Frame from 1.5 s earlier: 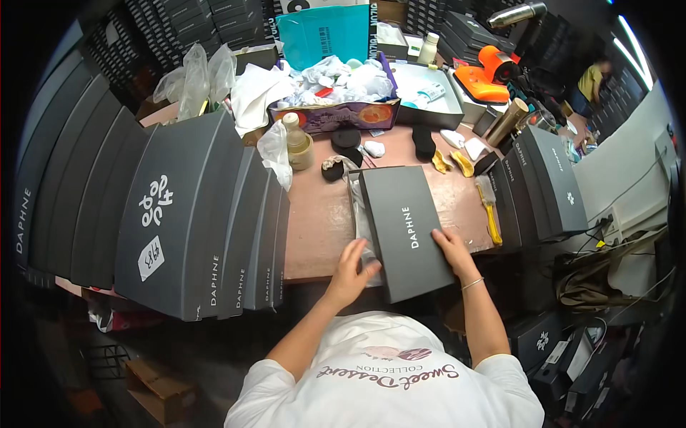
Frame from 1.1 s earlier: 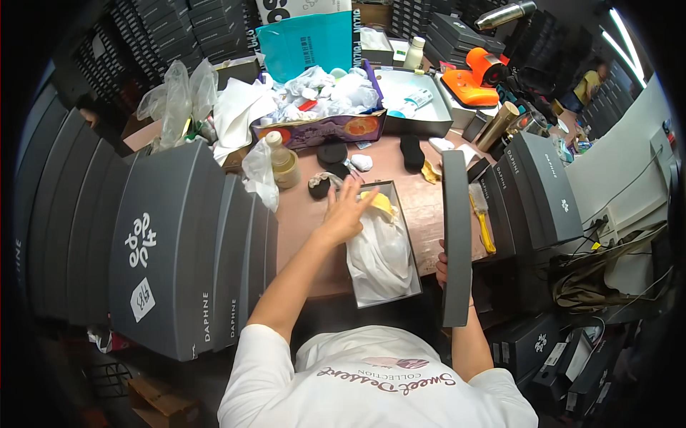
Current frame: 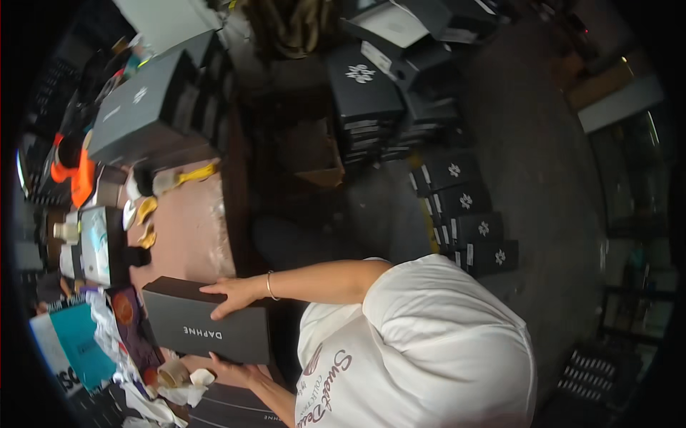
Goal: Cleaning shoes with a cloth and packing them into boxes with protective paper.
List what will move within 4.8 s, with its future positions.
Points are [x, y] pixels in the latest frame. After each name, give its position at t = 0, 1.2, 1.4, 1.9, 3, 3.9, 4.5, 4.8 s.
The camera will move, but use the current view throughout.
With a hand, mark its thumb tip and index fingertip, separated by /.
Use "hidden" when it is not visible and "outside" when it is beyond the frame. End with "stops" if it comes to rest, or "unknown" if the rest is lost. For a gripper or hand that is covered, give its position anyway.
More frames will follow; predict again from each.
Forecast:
dark grey DAPHNE shoebox lid: [206, 327] [515, 256] [511, 260] hidden hidden hidden hidden hidden
dark grey shoebox base with tissue-wrapped contents: [206, 308] [506, 260] [504, 262] hidden hidden hidden hidden hidden
dark grey shoebox lid with white floral logo: outside outside outside outside [193, 348] [207, 329] stops
dark grey shoebox base with white lining: outside outside outside outside [201, 345] [210, 334] stops
white numbered sticker: outside outside outside outside [213, 356] [222, 337] stops
left hand: [207, 354]/[209, 336] [238, 247]/[231, 239] [254, 266]/[243, 258] [304, 350]/[290, 344] [255, 389]/[250, 381] [257, 339]/[252, 343] stops
right hand: [219, 321]/[203, 290] [505, 256]/[503, 259] [400, 219]/[399, 212] [232, 340]/[217, 341] [208, 315]/[195, 297] [239, 320]/[229, 320] [243, 315]/[236, 315] [245, 318]/[239, 317]

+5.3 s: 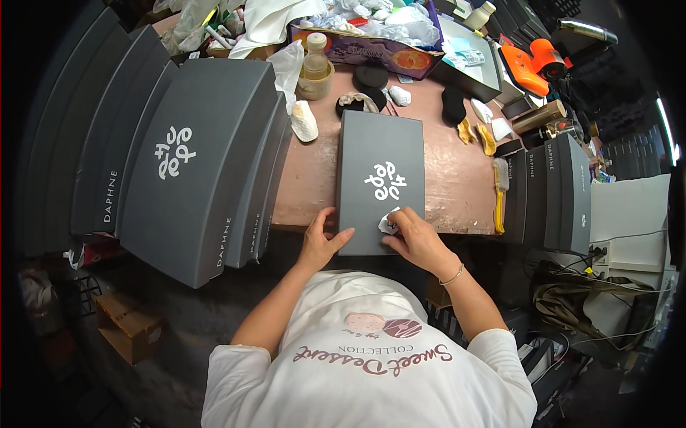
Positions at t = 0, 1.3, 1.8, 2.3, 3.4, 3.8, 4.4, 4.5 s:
dark grey shoebox lid with white floral logo: [382, 182] [382, 182] [382, 182] [382, 182] [356, 179] [360, 173] [378, 178] [388, 180]
dark grey shoebox base with white lining: [382, 189] [382, 189] [382, 189] [382, 189] [362, 183] [363, 179] [369, 181] [381, 182]
white numbered sticker: [389, 223] [390, 218] [393, 216] [396, 216] [434, 279] hidden hidden hidden
left hand: [350, 231]/[333, 209] [351, 232]/[334, 208] [352, 232]/[334, 207] [351, 232]/[334, 208] [308, 218]/[303, 201] [310, 217]/[303, 212] [343, 211]/[332, 199] [354, 213]/[338, 197]
right hand: [392, 236]/[393, 226] [391, 231]/[392, 224] [399, 224]/[400, 222] [406, 220]/[408, 217] [441, 279]/[441, 279] [442, 285]/[438, 289] [434, 244]/[429, 238] [420, 224]/[412, 221]

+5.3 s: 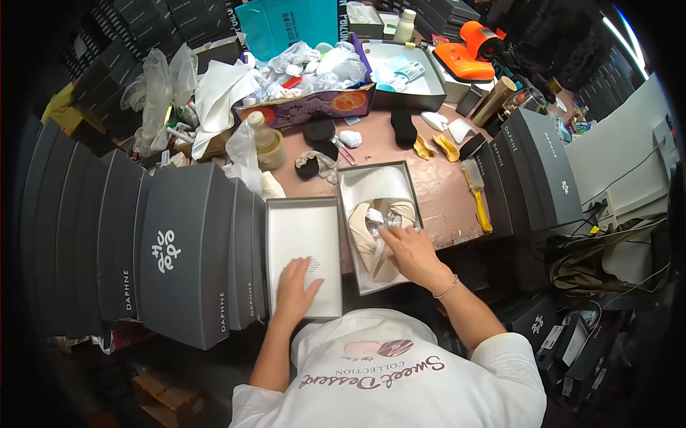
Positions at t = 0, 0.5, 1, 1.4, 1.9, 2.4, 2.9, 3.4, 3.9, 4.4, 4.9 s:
cream pointed high-heeled shoe: [397, 227] [374, 257] [339, 282] [341, 281] [343, 279] [346, 277] [347, 279] [341, 284] [325, 274] [285, 236] [285, 236]
crumpled white paper wad: [393, 218] [373, 243] [380, 257] [343, 268] [342, 270] [343, 276] [339, 271] [335, 266] hidden hidden hidden
white foam strip: [377, 187] [377, 187] [377, 187] [377, 187] [377, 187] [377, 187] [377, 187] [377, 187] [377, 187] [377, 187] [393, 151]
left hand: [317, 280]/[307, 258] [343, 227]/[378, 229] [309, 267]/[348, 263] [332, 277]/[337, 266] [324, 276]/[336, 267] [322, 276]/[332, 264] [318, 278]/[334, 261] [318, 281]/[341, 274] [322, 283]/[327, 265] [357, 238]/[353, 224] [349, 239]/[346, 218]
right hand: [389, 256]/[385, 232] [391, 304]/[395, 294] [391, 254]/[386, 242] [358, 303]/[349, 279] [353, 288]/[350, 270] [344, 293]/[349, 261] [342, 281]/[336, 263] [339, 279]/[341, 246] [327, 266]/[335, 242] [362, 247]/[370, 234] [371, 240]/[380, 214]

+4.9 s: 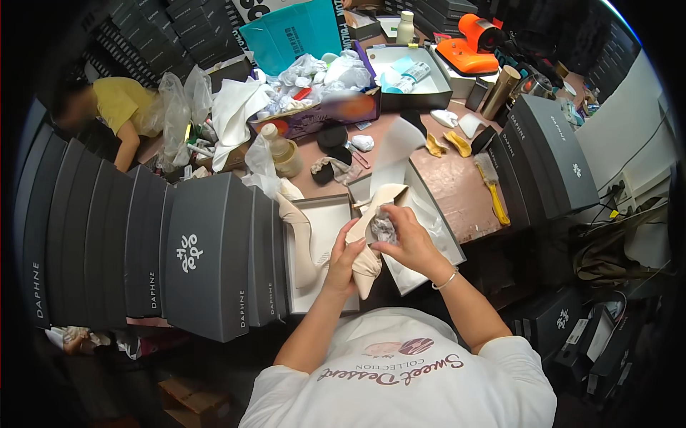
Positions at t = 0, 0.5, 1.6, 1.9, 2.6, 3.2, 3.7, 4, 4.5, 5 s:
cream pointed high-heeled shoe: [370, 239] [339, 267] [357, 287] [351, 282] [354, 281] [372, 281] [368, 278] [372, 275] [369, 286] [371, 292]
crumpled white paper wad: [383, 227] hidden [393, 230] [403, 237] [384, 222] [374, 272] [361, 263] [370, 263] hidden hidden
left hand: [360, 239]/[357, 219] [301, 246]/[338, 248] [346, 277]/[374, 279] [336, 268]/[363, 268] [349, 271]/[348, 258] [358, 272]/[358, 262] [359, 269]/[358, 256] [363, 276]/[364, 251] [341, 261]/[337, 245] [343, 266]/[343, 261]
right hand: [381, 238]/[388, 212] [390, 260]/[380, 220] [387, 244]/[392, 219] [404, 249]/[404, 225] [386, 235]/[379, 216] [375, 278]/[374, 262] [370, 267]/[366, 250] [372, 268]/[373, 213] [366, 268]/[365, 237] [367, 273]/[363, 245]

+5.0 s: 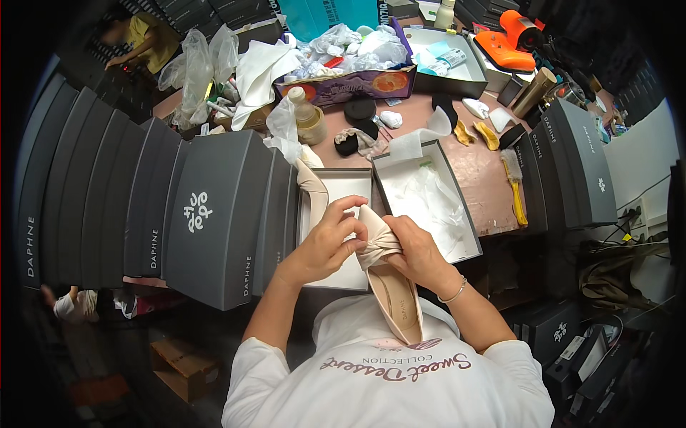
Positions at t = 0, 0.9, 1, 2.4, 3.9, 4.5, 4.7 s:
cream pointed high-heeled shoe: [315, 199] [315, 199] [315, 199] [315, 199] [315, 199] [348, 223] [350, 226]
cream pointed high-heeled shoe: [388, 273] [396, 269] [397, 270] [391, 268] [383, 270] [425, 217] [421, 217]
left hand: [360, 242]/[362, 237] [404, 261]/[398, 211] [403, 261]/[397, 212] [380, 238]/[383, 214] [355, 224]/[342, 200] [356, 230]/[331, 210] [340, 237]/[314, 230]
right hand: [383, 253]/[383, 222] [411, 241]/[402, 218] [412, 243]/[403, 221] [404, 239]/[393, 218] [393, 249]/[386, 215] [431, 212]/[437, 188] [431, 222]/[442, 198]

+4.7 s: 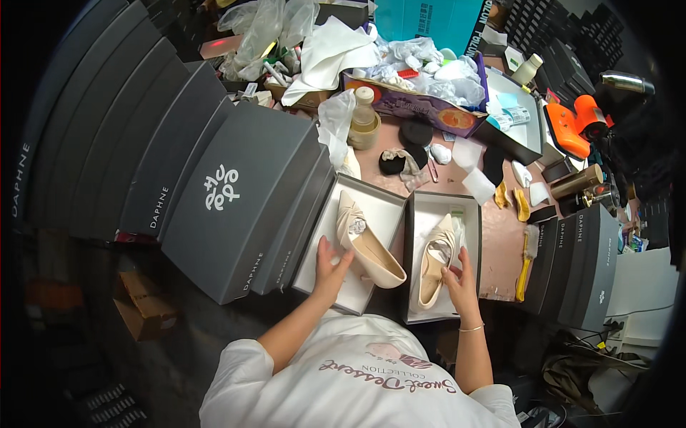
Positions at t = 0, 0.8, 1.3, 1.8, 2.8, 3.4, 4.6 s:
cream pointed high-heeled shoe: [367, 244] [368, 267] [363, 233] stops
cream pointed high-heeled shoe: [435, 260] [416, 281] [391, 282] [391, 314] [374, 328] [377, 351] [389, 339]
crumpled white paper wad: [357, 227] hidden hidden [371, 227] stops
crumpled white paper wad: [439, 251] hidden hidden hidden hidden hidden [404, 331]
left hand: [354, 252]/[330, 235] [359, 277]/[351, 239] [373, 260]/[358, 216] [391, 289]/[405, 247] [371, 298]/[383, 299] [366, 319]/[375, 313] [398, 331]/[408, 289]
right hand: [443, 269]/[460, 248] [425, 311]/[444, 271] [396, 311]/[414, 276] [415, 288]/[412, 256] [388, 310]/[384, 285] [390, 320]/[384, 299] [424, 310]/[420, 289]

